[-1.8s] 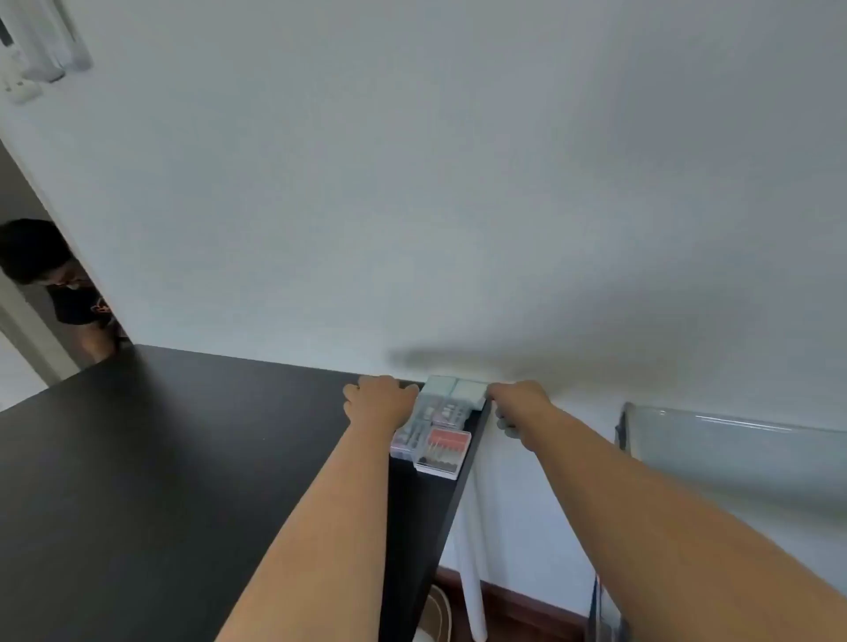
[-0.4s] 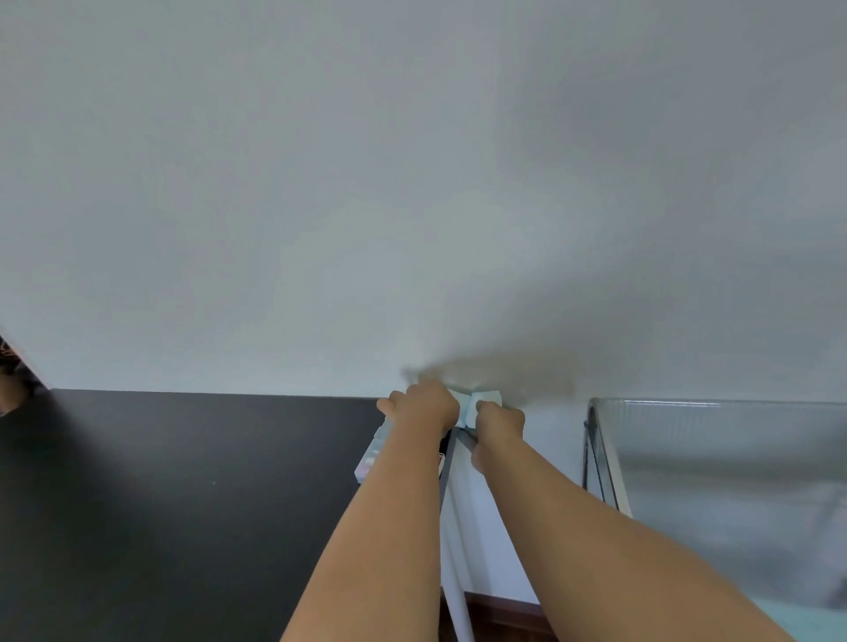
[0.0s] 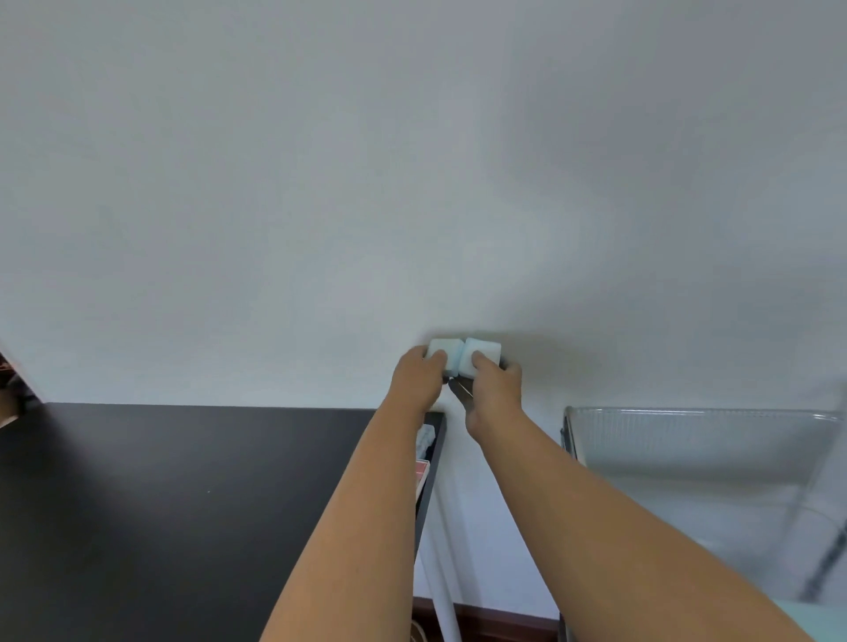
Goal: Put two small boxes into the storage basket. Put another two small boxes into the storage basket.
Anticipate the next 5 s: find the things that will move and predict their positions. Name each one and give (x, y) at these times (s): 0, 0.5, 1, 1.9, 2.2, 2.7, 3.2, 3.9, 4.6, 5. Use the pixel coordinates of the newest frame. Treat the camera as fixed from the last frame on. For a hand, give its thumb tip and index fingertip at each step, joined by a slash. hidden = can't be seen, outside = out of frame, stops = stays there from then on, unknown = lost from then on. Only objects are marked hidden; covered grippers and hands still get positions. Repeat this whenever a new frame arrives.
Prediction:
small pale green box: (446, 353) (541, 319) (716, 349) (756, 505) (775, 506) (778, 504) (776, 501) (765, 507) stops
small pale green box: (482, 355) (601, 317) (783, 350) (800, 511) (802, 507) (795, 504) (793, 503) (803, 506) (814, 509) (814, 509)
left hand: (437, 356)/(444, 354) (533, 324)/(526, 311) (714, 356)/(683, 325) (749, 511)/(716, 501) (757, 521)/(751, 517) (758, 509)/(750, 510) (750, 509)/(748, 507) (685, 381)/(679, 361) (377, 443)/(365, 429) (394, 436)/(382, 454)
right hand: (472, 359)/(483, 354) (591, 320)/(591, 318) (768, 359)/(749, 346) (825, 507)/(813, 493) (830, 517)/(828, 511) (825, 520)/(811, 499) (825, 520)/(806, 504) (703, 414)/(682, 398) (452, 432)/(449, 425) (413, 438)/(425, 449)

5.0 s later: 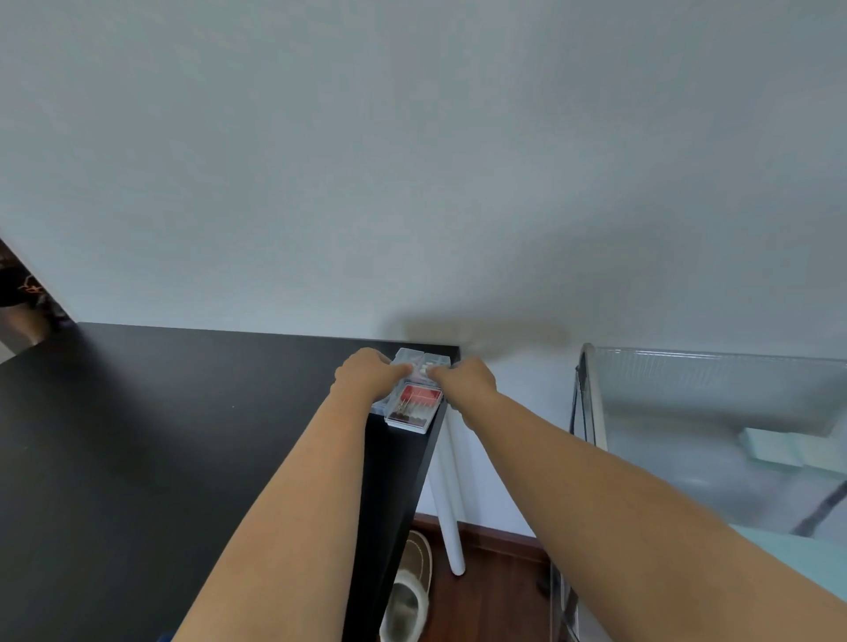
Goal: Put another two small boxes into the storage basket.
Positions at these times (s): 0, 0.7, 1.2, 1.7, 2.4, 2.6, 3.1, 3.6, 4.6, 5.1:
small clear plastic box: (408, 360) (447, 297) (629, 272) (704, 446) (702, 471) (701, 467) (704, 446) (709, 445) (702, 440) (702, 440)
small clear plastic box: (434, 365) (476, 299) (673, 275) (758, 448) (744, 477) (741, 474) (734, 452) (739, 450) stops
left hand: (408, 366)/(395, 382) (441, 289)/(425, 298) (633, 287)/(603, 285) (693, 430)/(667, 425) (691, 481)/(660, 448) (690, 496)/(682, 441) (680, 455)/(683, 440) (687, 451)/(691, 421) (679, 403)/(694, 374) (439, 340)/(436, 316)
right hand: (427, 368)/(438, 379) (471, 310)/(474, 298) (676, 292)/(683, 282) (795, 462)/(778, 440) (770, 500)/(749, 471) (764, 500)/(745, 468) (752, 474)/(732, 446) (757, 474)/(742, 447) (725, 394)/(722, 391) (557, 337)/(544, 338)

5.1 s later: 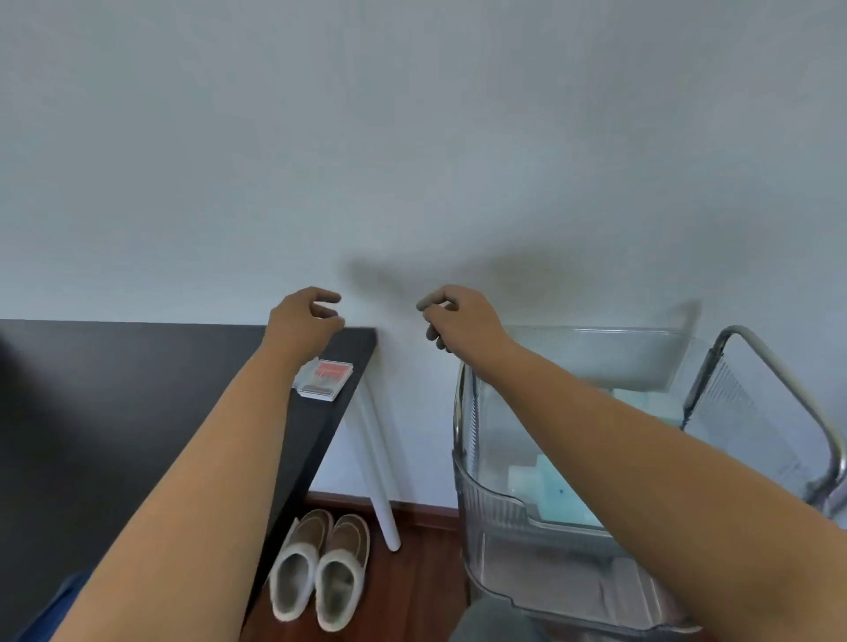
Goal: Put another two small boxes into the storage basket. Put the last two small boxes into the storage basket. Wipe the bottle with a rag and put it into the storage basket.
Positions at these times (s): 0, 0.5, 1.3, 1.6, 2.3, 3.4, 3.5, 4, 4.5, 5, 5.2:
small clear plastic case: (303, 376) (297, 369) (345, 315) (498, 301) (568, 393) stops
small box with red label: (326, 379) (325, 378) (392, 311) (557, 316) (605, 390) (602, 391) (603, 392) (601, 399) (600, 408) stops
dark blue rag: (60, 612) (60, 612) (60, 612) (60, 612) (60, 612) (60, 612) (60, 612) (60, 612) (60, 612) outside outside
left hand: (339, 318)/(339, 298) (298, 370)/(282, 363) (345, 320)/(338, 306) (502, 309)/(492, 286) (566, 396)/(549, 378) (561, 380)/(550, 374) (560, 360)/(556, 371) (496, 315)/(494, 294) (165, 525)/(172, 508) (134, 582)/(157, 563) (134, 583)/(148, 576)
right hand: (431, 310)/(420, 311) (328, 379)/(346, 388) (397, 315)/(401, 315) (568, 333)/(566, 322) (621, 399)/(618, 379) (614, 415)/(606, 395) (619, 411)/(607, 388) (541, 341)/(529, 334) (278, 518)/(254, 524) (160, 617)/(176, 582) (175, 609)/(175, 603)

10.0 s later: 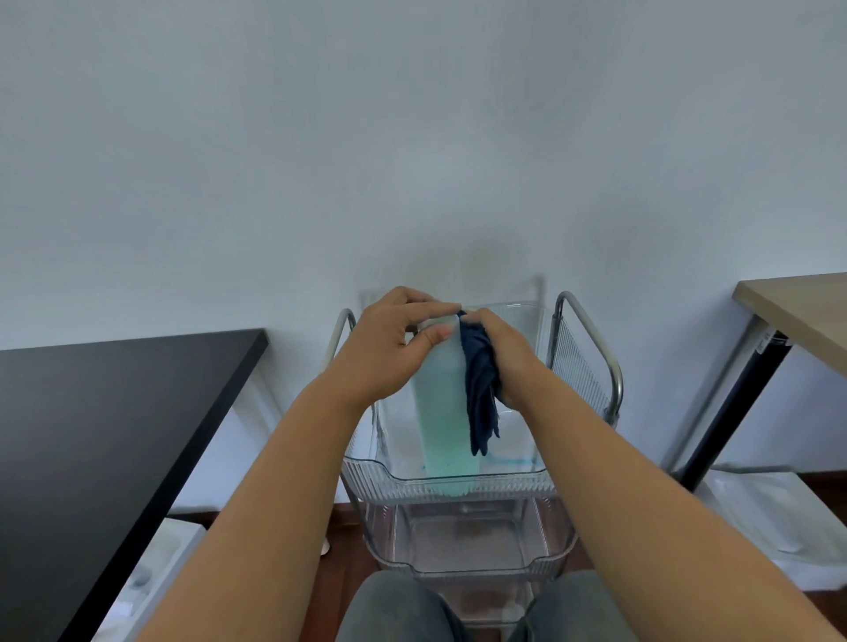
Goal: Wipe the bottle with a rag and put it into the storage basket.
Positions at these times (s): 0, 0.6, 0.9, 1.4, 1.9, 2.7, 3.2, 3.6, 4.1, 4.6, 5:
dark blue rag: (480, 383) (446, 388) (465, 380) (450, 389) (447, 411) (429, 395) (430, 409) (454, 423) (447, 388) (430, 398) (460, 413)
translucent pale green bottle: (445, 402) (420, 397) (426, 397) (417, 396) (422, 385) (399, 399) (393, 397) (406, 404) (403, 395) (391, 399) (408, 410)
left hand: (445, 322)/(459, 304) (436, 328)/(439, 307) (429, 330)/(438, 310) (445, 325)/(446, 302) (437, 328)/(444, 306) (414, 330)/(418, 313) (416, 342)/(411, 325) (415, 346)/(407, 329) (418, 337)/(420, 308) (423, 332)/(414, 314) (404, 347)/(399, 338)
right hand: (456, 322)/(439, 331) (453, 328)/(438, 339) (447, 321)/(431, 326) (456, 328)/(444, 344) (466, 367)/(450, 351) (435, 343)/(419, 321) (444, 356)/(424, 347) (437, 362)/(424, 375) (430, 326)/(412, 339) (439, 344)/(415, 341) (427, 353)/(423, 368)

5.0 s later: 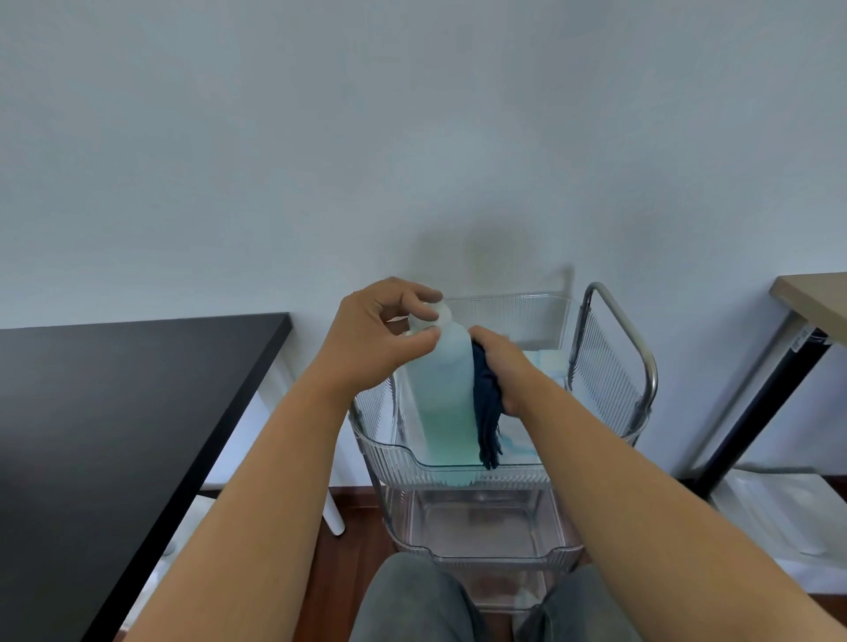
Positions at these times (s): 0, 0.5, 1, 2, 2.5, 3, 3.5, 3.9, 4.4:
dark blue rag: (487, 401) (481, 384) (441, 404) (464, 387) (450, 387) (480, 377) (453, 367) (481, 392) (445, 392)
translucent pale green bottle: (445, 396) (447, 393) (426, 385) (428, 401) (424, 386) (442, 382) (430, 384) (440, 389) (416, 394)
left hand: (435, 333)/(432, 324) (471, 325)/(447, 298) (451, 317)/(449, 285) (440, 334)/(450, 301) (440, 325)/(440, 286) (440, 322)/(441, 305) (439, 327)/(430, 307) (433, 335)/(434, 315) (436, 326)/(422, 311)
right hand: (455, 340)/(450, 355) (475, 315)/(448, 321) (446, 362)/(457, 325) (451, 310)/(427, 319) (468, 335)/(457, 310) (449, 306)/(434, 320) (452, 319)/(424, 295) (450, 325)/(443, 341) (449, 335)/(428, 308)

